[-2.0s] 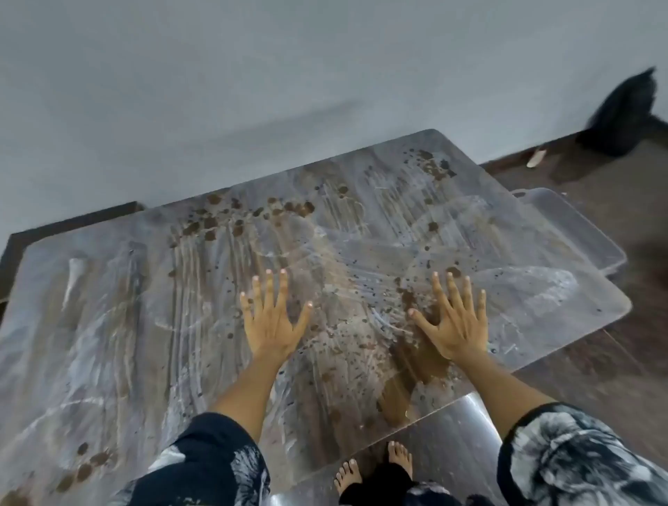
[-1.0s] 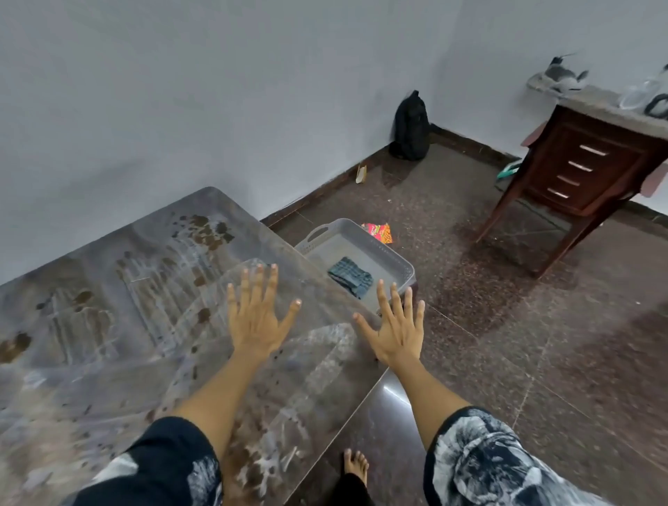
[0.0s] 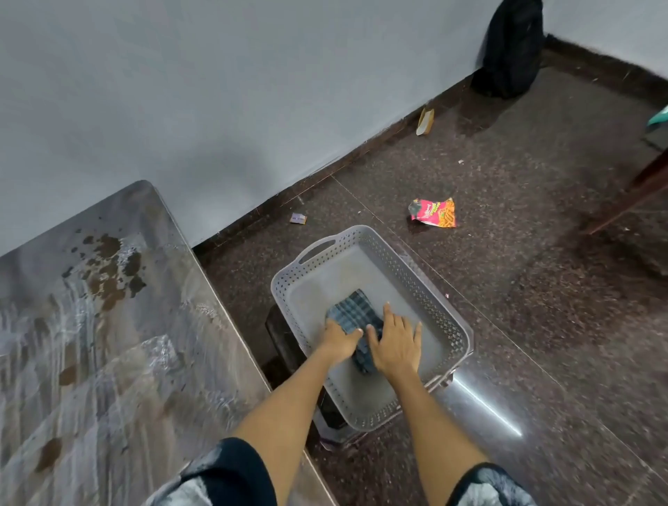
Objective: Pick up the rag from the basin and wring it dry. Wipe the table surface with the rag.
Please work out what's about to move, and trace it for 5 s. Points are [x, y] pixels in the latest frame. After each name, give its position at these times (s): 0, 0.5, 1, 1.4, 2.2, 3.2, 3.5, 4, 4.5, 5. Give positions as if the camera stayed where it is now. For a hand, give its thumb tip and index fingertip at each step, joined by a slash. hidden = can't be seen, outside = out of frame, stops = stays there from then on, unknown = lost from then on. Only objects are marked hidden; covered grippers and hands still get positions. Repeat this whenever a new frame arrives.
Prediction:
blue checked rag: [357, 326] [352, 318] [280, 281] outside outside outside outside outside outside outside
left hand: [362, 328]/[336, 319] [355, 316]/[354, 329] [264, 278]/[266, 280] outside unknown
right hand: [370, 321]/[390, 299] [360, 319]/[362, 323] [270, 279]/[270, 276] outside unknown

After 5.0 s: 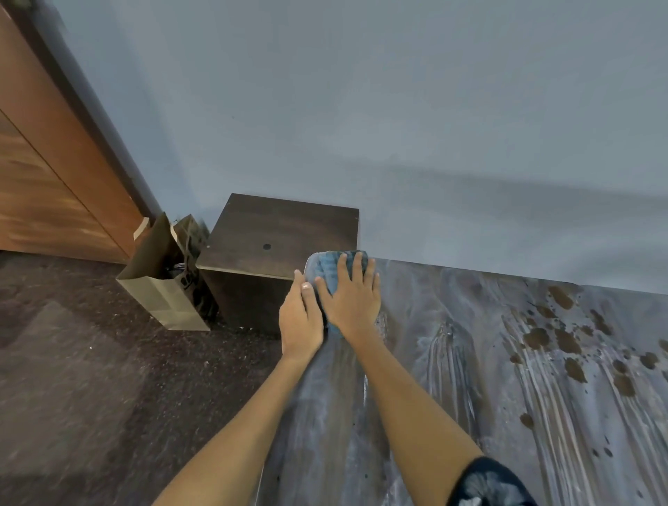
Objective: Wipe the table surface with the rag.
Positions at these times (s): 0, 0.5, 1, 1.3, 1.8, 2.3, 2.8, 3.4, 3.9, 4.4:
blue checked rag: [334, 280] [367, 284] [364, 305] [326, 278] [347, 271] [354, 291] [351, 329] [360, 358] [331, 399] [298, 380]
left hand: [305, 284]/[301, 271] [292, 288]/[302, 287] [286, 298]/[295, 289] [286, 301]/[291, 292] [284, 322]/[288, 309] [284, 330]/[304, 339] [284, 350]/[291, 355] [277, 361]/[286, 351] [275, 384]/[292, 388] [264, 395]/[288, 424]
right hand: [322, 276]/[344, 253] [359, 278]/[371, 257] [360, 304]/[368, 278] [320, 273]/[332, 250] [338, 266]/[351, 245] [352, 286]/[358, 262] [353, 328]/[348, 299] [363, 366]/[357, 330] [337, 406]/[328, 375] [298, 397]/[291, 363]

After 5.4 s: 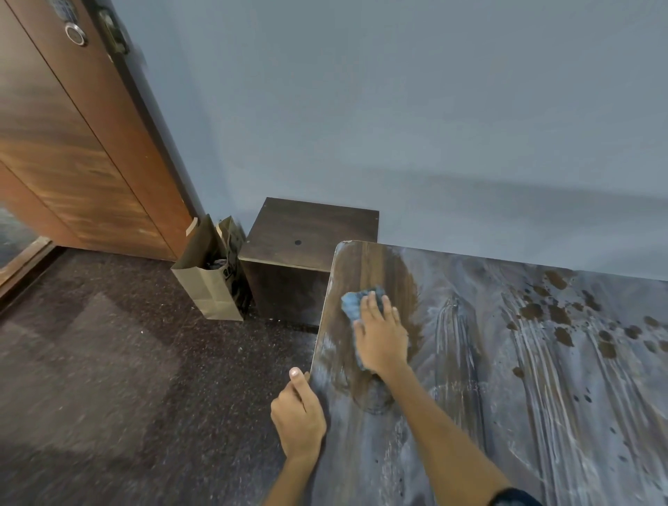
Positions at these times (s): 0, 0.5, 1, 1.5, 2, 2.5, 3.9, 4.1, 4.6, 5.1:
blue checked rag: [364, 318] [377, 334] [380, 376] [357, 441] [331, 473] [317, 419] [325, 462] outside [326, 480] [343, 461]
left hand: [295, 367]/[309, 368] [290, 387]/[310, 395] [299, 414]/[301, 397] [275, 419]/[300, 408] [265, 437]/[297, 427] [261, 459]/[293, 444] [253, 475]/[293, 462] [253, 477]/[292, 458] [256, 483]/[289, 467] [244, 496]/[287, 479]
right hand: [356, 316]/[363, 292] [369, 337]/[376, 313] [376, 384]/[379, 358] [362, 469]/[355, 427] outside/[323, 466] [318, 439]/[315, 398] [313, 487]/[315, 438] outside outside/[315, 456] [329, 474]/[331, 424]

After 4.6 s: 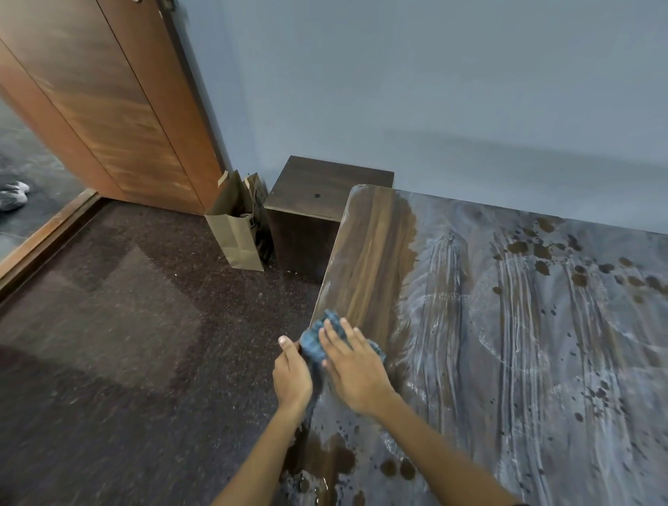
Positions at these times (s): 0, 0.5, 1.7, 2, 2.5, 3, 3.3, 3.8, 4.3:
blue checked rag: [332, 342] [345, 330] [348, 347] [313, 409] [321, 365] [335, 366] [320, 461] [284, 483] [301, 475]
left hand: [281, 335]/[304, 338] [272, 342]/[302, 346] [244, 379]/[294, 382] [242, 379]/[293, 383] [233, 383]/[286, 382] [222, 395]/[280, 393] [214, 401]/[274, 400] [206, 417]/[269, 434] [200, 451]/[269, 455]
right hand: [325, 355]/[325, 330] [335, 334]/[338, 308] [340, 350]/[342, 325] [310, 422]/[296, 391] [313, 374]/[311, 345] [325, 369]/[322, 341] [329, 487]/[302, 454] [274, 504]/[254, 478] [298, 494]/[270, 467]

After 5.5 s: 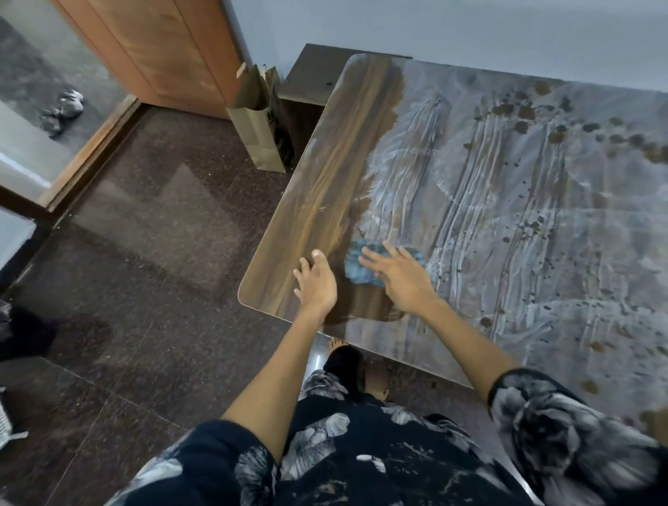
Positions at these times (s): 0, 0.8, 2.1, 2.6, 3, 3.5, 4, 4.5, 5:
blue checked rag: [378, 264] [379, 175] [390, 138] [410, 96] [441, 70] [438, 69] [423, 69] [386, 69] [378, 81]
left hand: [314, 251]/[319, 255] [336, 182]/[338, 184] [368, 93]/[366, 95] [385, 86]/[379, 79] [389, 89]/[380, 71] [390, 87]/[379, 62] [389, 82]/[375, 61] [387, 82]/[372, 67] [387, 80]/[373, 70]
right hand: [384, 270]/[358, 250] [376, 179]/[362, 164] [392, 148]/[371, 130] [411, 103]/[395, 84] [436, 71]/[429, 60] [435, 70]/[428, 59] [420, 73]/[412, 59] [388, 70]/[375, 63] [384, 88]/[367, 84]

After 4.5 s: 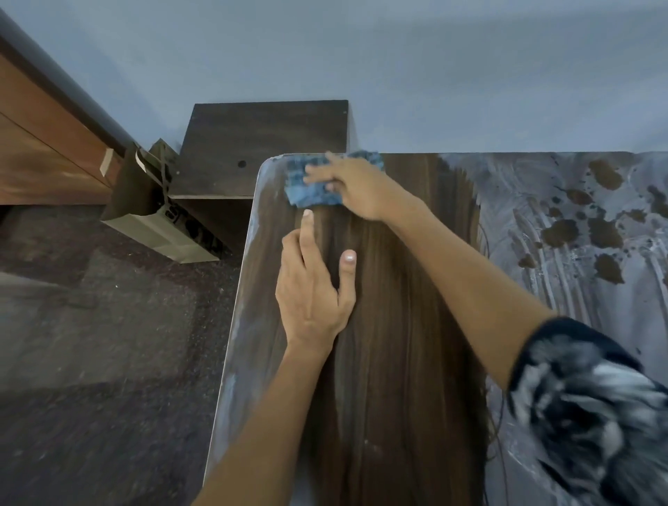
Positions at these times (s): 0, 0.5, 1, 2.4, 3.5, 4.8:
blue checked rag: [330, 178] [322, 208] [424, 270] [449, 285] [503, 373] [467, 502]
left hand: [348, 245]/[308, 210] [347, 245]/[311, 216] [338, 247]/[314, 218] [337, 297]/[328, 266] [352, 438]/[334, 382] outside
right hand: [333, 181]/[308, 170] [336, 220]/[304, 217] [446, 285]/[403, 268] [459, 308]/[418, 264] [516, 394]/[468, 344] outside/[424, 482]

